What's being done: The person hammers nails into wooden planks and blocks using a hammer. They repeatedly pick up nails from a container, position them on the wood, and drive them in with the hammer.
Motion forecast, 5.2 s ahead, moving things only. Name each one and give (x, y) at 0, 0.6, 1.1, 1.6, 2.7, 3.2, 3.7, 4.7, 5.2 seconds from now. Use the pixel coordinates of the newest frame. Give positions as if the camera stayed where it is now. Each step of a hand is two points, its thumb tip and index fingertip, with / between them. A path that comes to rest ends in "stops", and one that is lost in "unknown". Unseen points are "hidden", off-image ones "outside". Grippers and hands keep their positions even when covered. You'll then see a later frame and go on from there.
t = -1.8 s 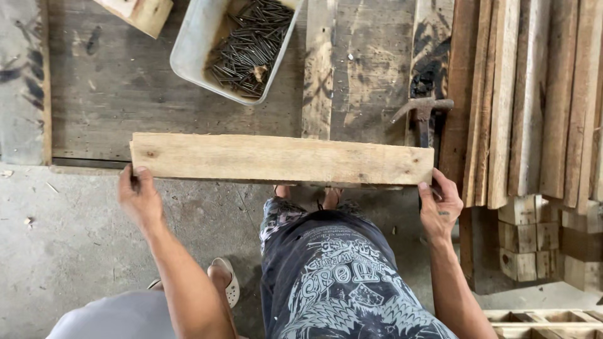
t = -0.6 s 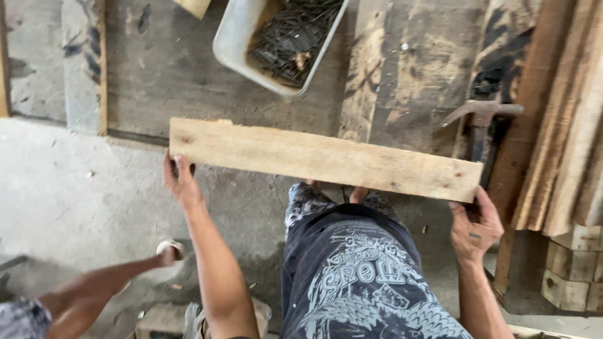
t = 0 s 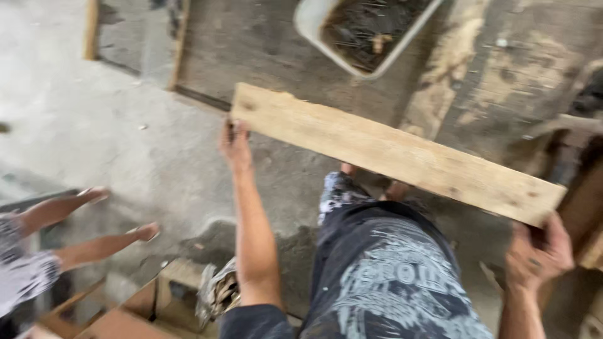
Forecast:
long pale wooden plank: (388, 153) (374, 149) (372, 150) (375, 148) (371, 152) (366, 151) (368, 154) (371, 151) (367, 148)
rusty claw hammer: (568, 155) (568, 155) (568, 155) (568, 155) (568, 155) (568, 155) (568, 155) (568, 155) (554, 166)
left hand: (239, 121)/(236, 114) (436, 205)/(497, 154) (419, 184)/(485, 150) (420, 189)/(480, 147) (427, 202)/(462, 159) (419, 199)/(454, 159) (421, 199)/(456, 158) (435, 202)/(472, 157) (446, 208)/(475, 153)
right hand: (514, 217)/(537, 207) (486, 222)/(531, 209) (482, 221)/(531, 211) (478, 212)/(514, 204) (477, 216)/(495, 210) (474, 217)/(492, 214) (476, 217)/(493, 215) (499, 215)/(516, 208) (531, 189)/(561, 175)

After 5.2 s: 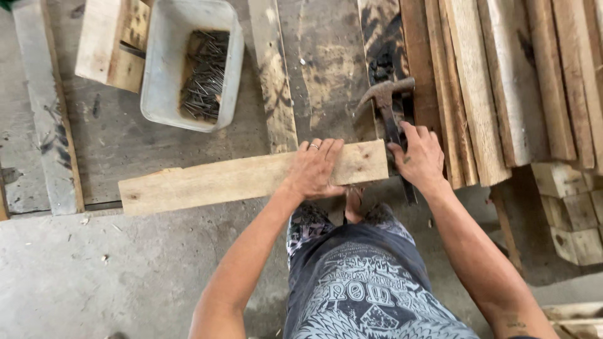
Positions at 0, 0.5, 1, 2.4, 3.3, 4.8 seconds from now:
rusty claw hammer: (390, 122) (410, 110) (496, 173) (449, 217) (453, 207) (431, 196)
left hand: (344, 193)/(336, 140) (295, 114)/(281, 87) (216, 67)/(221, 71) (371, 161)/(369, 156) (366, 168)/(374, 160) (361, 185)/(348, 134)
right hand: (395, 146)/(408, 126) (417, 127)/(429, 116) (485, 189)/(498, 184) (439, 229)/(439, 221) (439, 218)/(463, 194) (437, 203)/(446, 187)

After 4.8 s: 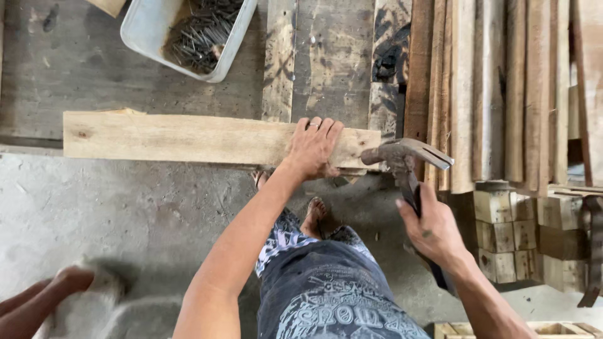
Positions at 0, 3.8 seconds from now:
rusty claw hammer: (413, 188) (412, 176)

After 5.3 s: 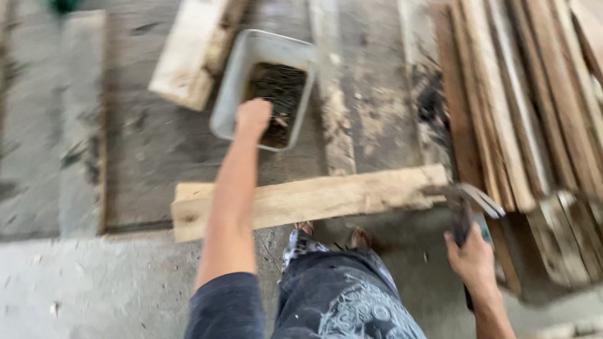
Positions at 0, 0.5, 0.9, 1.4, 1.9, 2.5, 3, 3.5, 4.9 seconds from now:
rusty claw hammer: (462, 221) (459, 232) (459, 227) (458, 226) (550, 216) outside outside (596, 219) (478, 209)
steel nail: hidden hidden (396, 180) (419, 182) (418, 183) (420, 182) (420, 182) (420, 182) hidden
left hand: (264, 107)/(265, 110) (297, 115)/(294, 113) (409, 178)/(411, 173) (422, 181)/(415, 179) (422, 191)/(418, 181) (398, 218)/(389, 165) (397, 217)/(391, 169) (396, 217)/(391, 170) (400, 218)/(397, 171)
right hand: (447, 234)/(464, 232) (443, 241)/(458, 241) (443, 238)/(455, 239) (440, 237)/(451, 240) (503, 222)/(517, 225) (587, 232)/(594, 235) (580, 250)/(596, 249) (536, 236)/(555, 222) (471, 222)/(483, 222)

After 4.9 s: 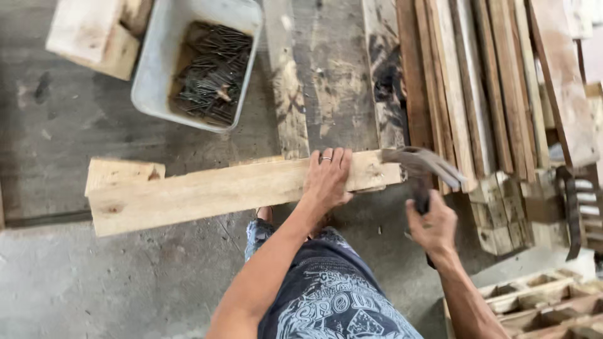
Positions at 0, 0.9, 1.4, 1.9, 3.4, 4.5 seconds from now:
long pale wooden plank: (247, 187) (246, 190) (263, 182) stops
rusty claw hammer: (422, 186) (412, 196) (411, 194) (408, 197) (325, 112) (325, 112)
small bunch of nails: hidden hidden hidden hidden (244, 141) (162, 274)
left hand: (350, 196)/(348, 148) (353, 195)/(352, 146) (216, 80)/(219, 74) (208, 97)/(205, 90) (246, 143)/(258, 147) (159, 250)/(163, 259)
right hand: (415, 198)/(426, 198) (404, 211)/(421, 204) (400, 213)/(417, 205) (392, 212)/(406, 211) (260, 159)/(257, 146) (215, 237)/(224, 226)

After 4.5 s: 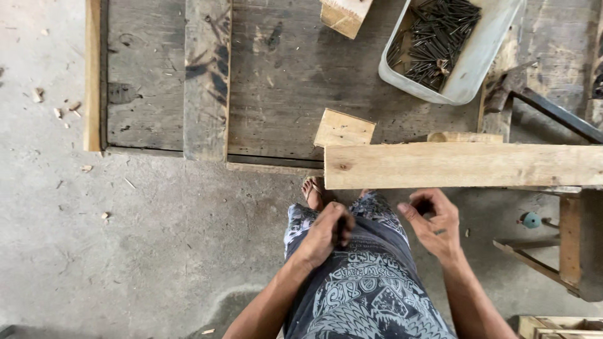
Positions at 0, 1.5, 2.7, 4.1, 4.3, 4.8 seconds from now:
long pale wooden plank: (476, 165) (468, 158) (465, 157) (470, 154) (468, 157) (475, 157)
small wooden block: (344, 131) (322, 156) (320, 156) (318, 148) stops
left hand: (339, 207)/(343, 215) (338, 179)/(331, 122) (341, 174)/(331, 124) (339, 171)/(329, 155) (337, 174)/(328, 155) (334, 169)/(330, 154)
right hand: (400, 206)/(410, 197) (371, 186)/(378, 130) (357, 175)/(361, 140) (361, 174)/(357, 142) (361, 174)/(357, 140) (367, 175)/(359, 139)

